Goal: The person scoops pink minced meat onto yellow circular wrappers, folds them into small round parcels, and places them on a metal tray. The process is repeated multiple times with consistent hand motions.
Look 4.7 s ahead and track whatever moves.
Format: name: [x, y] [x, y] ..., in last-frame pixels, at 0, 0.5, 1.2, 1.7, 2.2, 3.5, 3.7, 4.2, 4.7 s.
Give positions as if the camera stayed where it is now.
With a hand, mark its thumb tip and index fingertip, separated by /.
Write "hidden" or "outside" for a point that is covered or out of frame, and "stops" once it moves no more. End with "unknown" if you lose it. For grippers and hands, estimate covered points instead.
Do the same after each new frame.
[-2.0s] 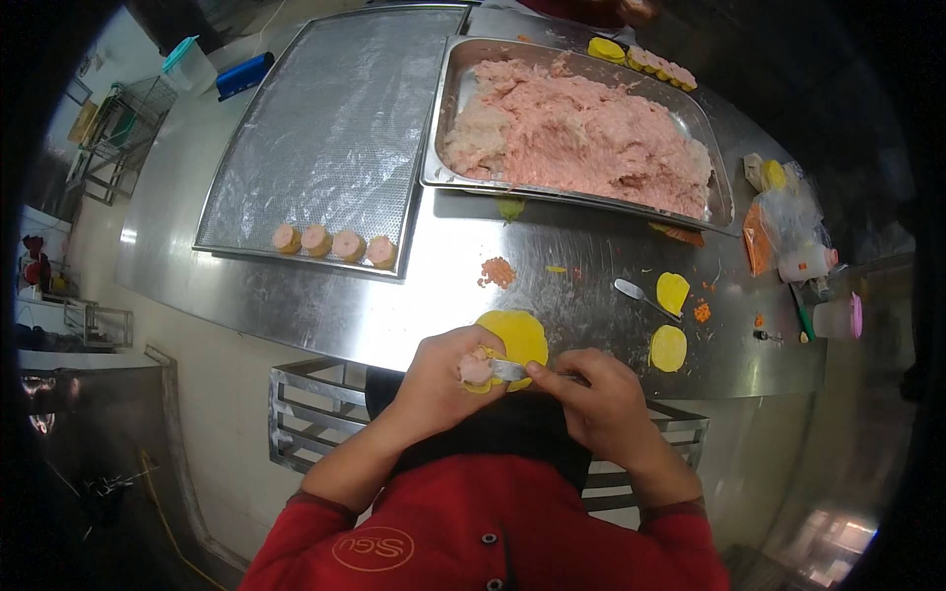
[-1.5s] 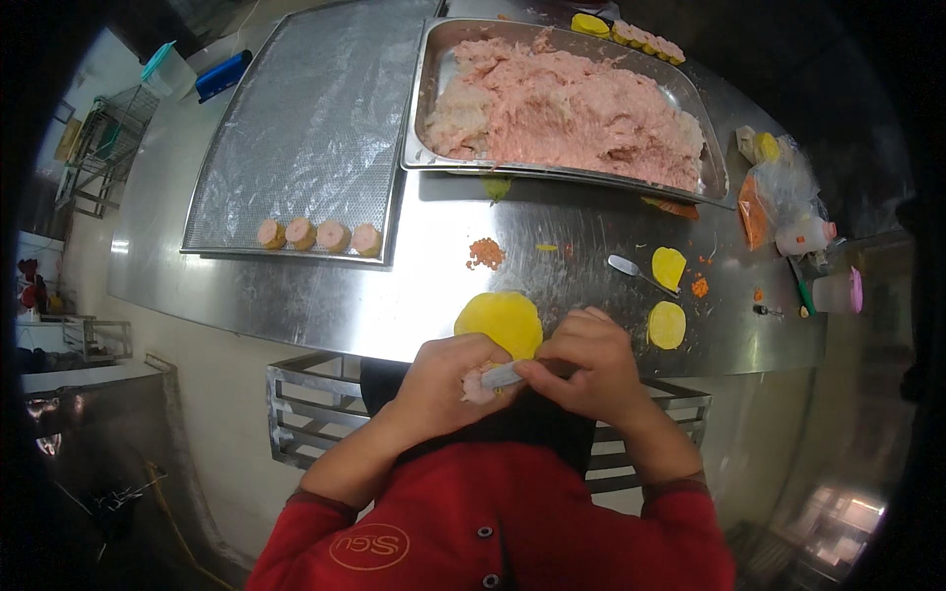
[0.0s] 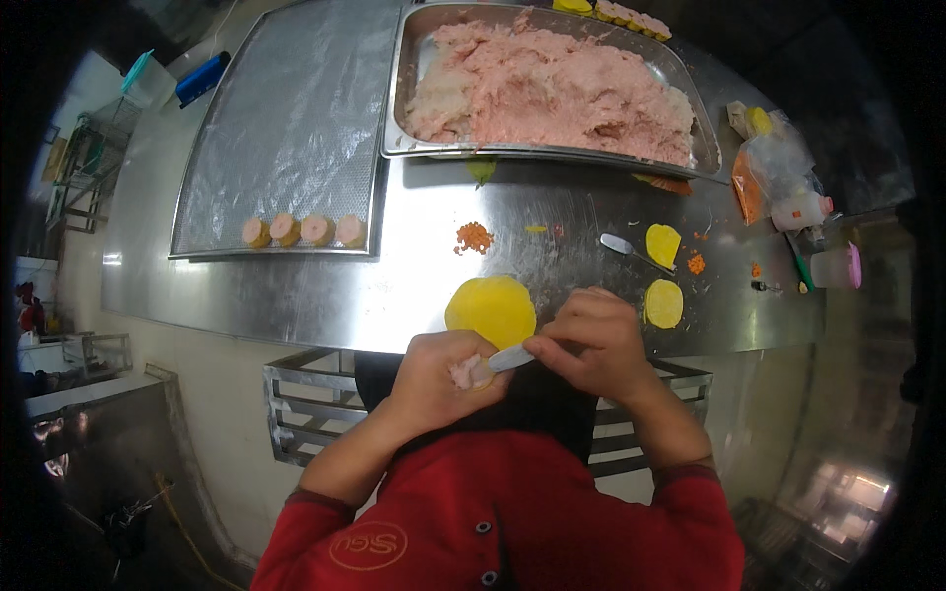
small metal spatula: [514, 356] [510, 347] [516, 356] [494, 357] [518, 383] [544, 347] [533, 370] [503, 368] [530, 288]
meat dumpling in yellow wrapper: [470, 372] [476, 365] [473, 376] [485, 371] [490, 366] [493, 355] [487, 371] [489, 379] [455, 342]
left hand: [508, 378]/[497, 362] [506, 368]/[500, 344] [507, 381]/[497, 364] [512, 371]/[504, 352] [525, 379]/[516, 359] [513, 378]/[508, 346] [517, 384]/[514, 356] [517, 386]/[509, 367] [483, 359]/[474, 324]
right hand: [523, 349]/[537, 343] [526, 340]/[537, 336] [520, 354]/[536, 348] [520, 343]/[535, 341] [527, 369]/[546, 359] [547, 337]/[558, 334] [542, 357]/[555, 347] [522, 354]/[537, 347] [545, 294]/[548, 286]

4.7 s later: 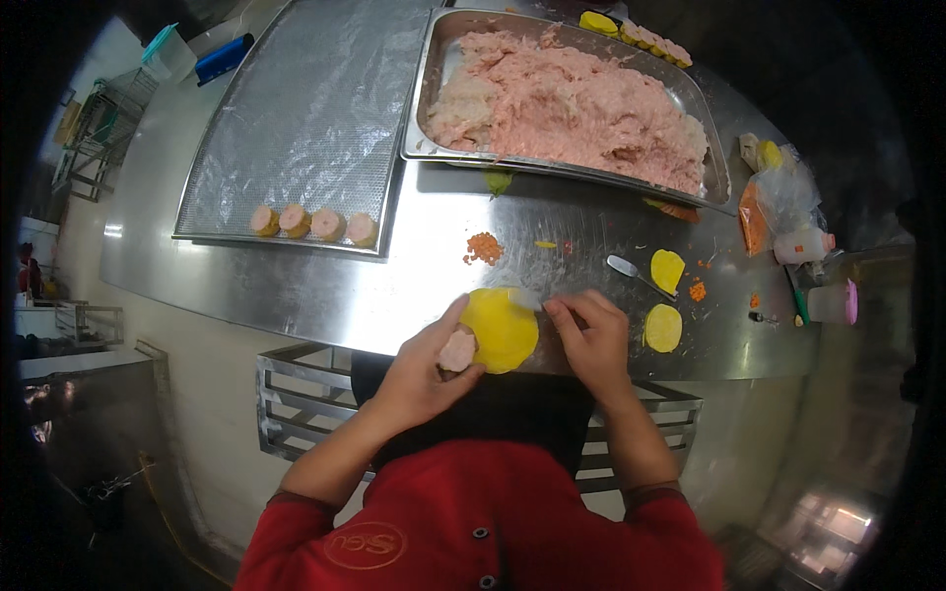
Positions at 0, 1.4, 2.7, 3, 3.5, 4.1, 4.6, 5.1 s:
small metal spatula: [535, 303] [505, 344] [569, 284] [571, 282] [575, 276] [585, 263] [591, 261] [592, 260]
meat dumpling in yellow wrapper: [457, 350] [472, 362] [394, 314] [394, 315] [388, 311] [237, 210] [252, 220] [255, 222]
left hand: [482, 369]/[477, 333] [504, 372]/[495, 355] [402, 336]/[404, 304] [395, 327]/[397, 300] [393, 323]/[394, 292] [247, 223]/[245, 197] [258, 228]/[248, 227] [264, 232]/[263, 210]
right hand: [549, 310]/[553, 302] [532, 349]/[514, 330] [578, 296]/[580, 276] [580, 295]/[583, 274] [588, 291]/[591, 270] [598, 282]/[600, 264] stops

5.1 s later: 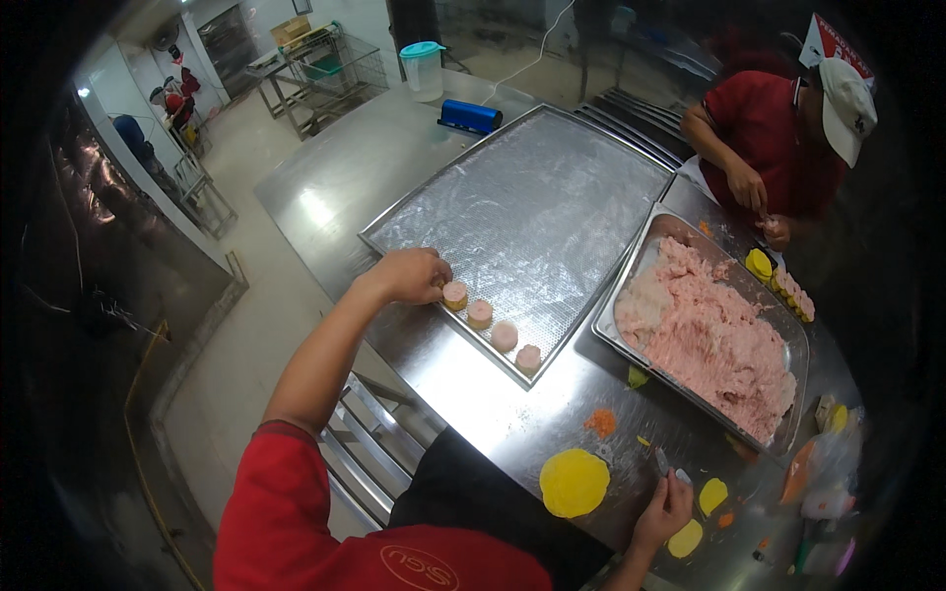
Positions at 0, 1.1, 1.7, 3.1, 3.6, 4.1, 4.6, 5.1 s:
small metal spatula: [664, 464] [667, 473] [717, 383] [709, 367] [708, 369] [689, 389] [677, 401] [597, 456]
round yellow wrapper: [573, 482] [576, 482] [560, 456] [567, 460] [567, 460] [568, 459] [590, 435] [593, 440]
scoop of pink minced meat: hidden hidden hidden hidden hidden [674, 378] [664, 384] [589, 433]
left hand: [437, 294]/[444, 275] [570, 485]/[571, 476] [558, 448]/[563, 444] [564, 458]/[577, 455] [565, 458]/[576, 453] [565, 458]/[580, 451] [574, 428]/[596, 419] [575, 435]/[603, 418]
right hand: [663, 483]/[672, 470] [662, 483]/[671, 472] [723, 413]/[729, 395] [728, 382]/[724, 370] [716, 392]/[714, 382] [698, 388]/[693, 384] [684, 418]/[684, 406] [601, 491]/[605, 458]

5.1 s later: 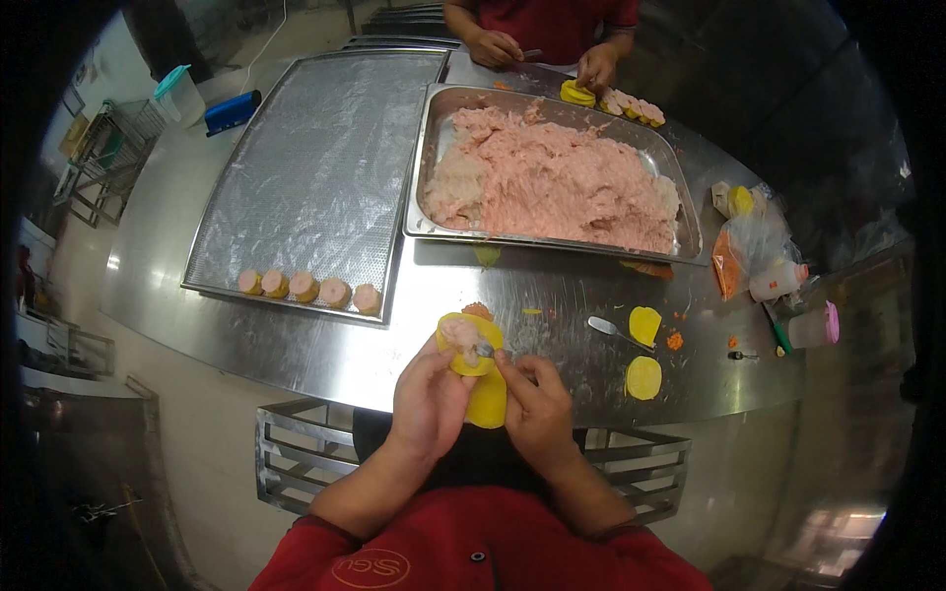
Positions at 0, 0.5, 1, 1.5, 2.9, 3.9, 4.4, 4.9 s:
small metal spatula: [489, 353] [546, 395] [514, 411] [498, 428] [509, 426] [504, 444] [505, 426] [522, 427]
round yellow wrapper: [469, 343] [503, 395] [483, 410] [488, 436] [476, 441] [482, 442] [473, 438] [482, 431]
scoop of pink minced meat: [464, 337] [505, 388] [480, 408] [485, 438] [472, 440] [479, 441] [472, 437] [482, 429]
left hand: [445, 349]/[470, 315] [492, 425]/[506, 369] [498, 421]/[490, 390] [511, 444]/[511, 418] [506, 447]/[498, 436] [506, 451]/[500, 435] [502, 443]/[494, 428] [495, 438]/[502, 402]
right hand: [518, 383]/[497, 352] [565, 414]/[552, 388] [559, 433]/[542, 409] [517, 420]/[544, 415] [520, 422]/[545, 417] [512, 431]/[530, 424] [515, 419]/[534, 419] [534, 419]/[547, 418]

